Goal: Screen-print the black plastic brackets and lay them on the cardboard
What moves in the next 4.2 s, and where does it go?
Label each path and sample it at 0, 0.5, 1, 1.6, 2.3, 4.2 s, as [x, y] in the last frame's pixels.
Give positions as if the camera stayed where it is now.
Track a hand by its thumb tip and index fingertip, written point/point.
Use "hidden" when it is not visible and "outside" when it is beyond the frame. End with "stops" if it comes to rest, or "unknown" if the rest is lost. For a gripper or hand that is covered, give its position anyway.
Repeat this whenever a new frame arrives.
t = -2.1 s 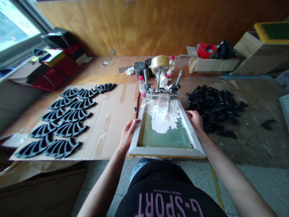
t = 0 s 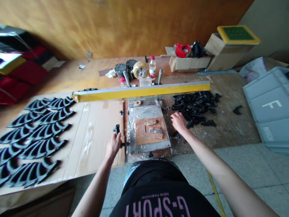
screen-printing frame with yellow edge: [144, 92] [144, 92] [149, 128] stops
ink-covered squeegee: [145, 83] [145, 83] [145, 83] [150, 133] [146, 102] [146, 102]
black plastic bracket: hidden [158, 124] hidden hidden hidden [103, 138]
right hand: [171, 120]/[170, 120] [166, 122]/[160, 119] [167, 113]/[164, 110] [155, 131]/[152, 134] [158, 97]/[158, 90] [169, 115]/[167, 115]

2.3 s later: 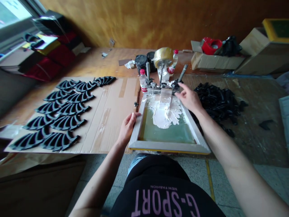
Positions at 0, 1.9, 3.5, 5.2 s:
screen-printing frame with yellow edge: [166, 124] [165, 123] [180, 91] [165, 123]
left hand: [135, 114]/[140, 114] [136, 117]/[142, 117] [127, 91]/[137, 91] [136, 117]/[141, 116]
right hand: [178, 95]/[179, 87] [185, 116]/[183, 115] unknown

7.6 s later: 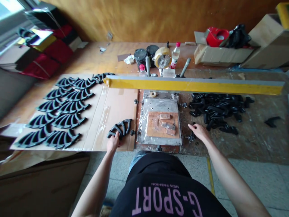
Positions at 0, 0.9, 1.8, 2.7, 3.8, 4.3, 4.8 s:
screen-printing frame with yellow edge: [185, 85] [167, 123] [163, 121] [181, 80] stops
ink-covered squeegee: [168, 73] [168, 73] [162, 127] [166, 75] stops
black plastic bracket: [124, 127] [124, 127] [124, 127] [124, 127] [124, 127] [120, 125] [118, 122]
black plastic bracket: [119, 129] [119, 129] [119, 129] [119, 129] [119, 129] [114, 127] [112, 123]
black plastic bracket: [110, 135] [112, 132] [112, 132] [112, 132] [112, 132] [109, 131] [106, 126]
black plastic bracket: hidden hidden hidden [162, 120] [110, 134] [110, 135] [107, 131]
black plastic bracket: hidden hidden hidden hidden hidden [163, 121] [170, 122]
right hand: [190, 125]/[193, 129] [186, 112]/[182, 113] [166, 127]/[162, 128] [165, 123]/[168, 122] unknown

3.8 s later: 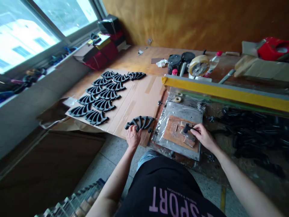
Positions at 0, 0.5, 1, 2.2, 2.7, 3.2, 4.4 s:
screen-printing frame with yellow edge: [226, 93] [226, 93] [226, 93] [226, 93] [226, 93] [188, 127] [187, 133]
ink-covered squeegee: [203, 80] [203, 80] [203, 80] [203, 80] [203, 80] [203, 80] [194, 106]
black plastic bracket: [150, 122] [148, 121] [147, 118] [140, 83] stops
black plastic bracket: [145, 122] [143, 120] [142, 117] [137, 83] stops
black plastic bracket: [140, 121] [137, 120] [136, 117] [133, 83] stops
black plastic bracket: [135, 122] [132, 122] [130, 118] [130, 83] stops
black plastic bracket: [130, 125] [130, 126] [129, 122] [126, 84] stops
black plastic bracket: hidden [182, 128] [189, 132] [189, 132] [189, 132] hidden hidden
left hand: [140, 129]/[136, 126] [147, 128]/[143, 122] [143, 127]/[142, 122] [138, 95]/[136, 91] [146, 103]/[146, 102] [165, 106]/[169, 108] [165, 119]/[164, 114]

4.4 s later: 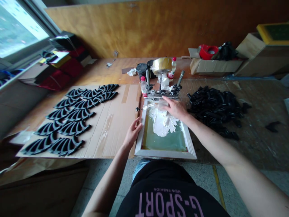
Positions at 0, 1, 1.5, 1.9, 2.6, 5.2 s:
screen-printing frame with yellow edge: [165, 130] [173, 92] [173, 92] [164, 128] stops
ink-covered squeegee: [163, 105] [164, 83] [164, 83] [164, 83] [164, 131] [164, 103]
black plastic bracket: hidden [191, 123] [163, 126] hidden hidden [124, 131]
left hand: [142, 124]/[141, 119] [136, 131]/[136, 133] [130, 99]/[137, 102] [139, 122]/[142, 120] [144, 130]/[143, 126] [139, 122]/[142, 120]
right hand: [165, 106]/[165, 97] [193, 121]/[187, 118] [165, 128]/[162, 126] unknown

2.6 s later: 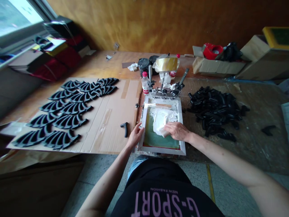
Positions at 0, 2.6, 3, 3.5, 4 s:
screen-printing frame with yellow edge: [163, 125] [165, 125] [162, 125] [162, 125] [169, 121]
ink-covered squeegee: [164, 130] [165, 101] [163, 116] [162, 132] [170, 82]
left hand: [143, 128]/[142, 123] [139, 119]/[142, 117] [144, 127]/[142, 122] [144, 126]/[142, 122] [130, 107]/[140, 109]
right hand: [169, 128]/[165, 130] [186, 114]/[183, 111] [165, 119]/[163, 119] [166, 131]/[162, 130] [186, 98]/[186, 96]

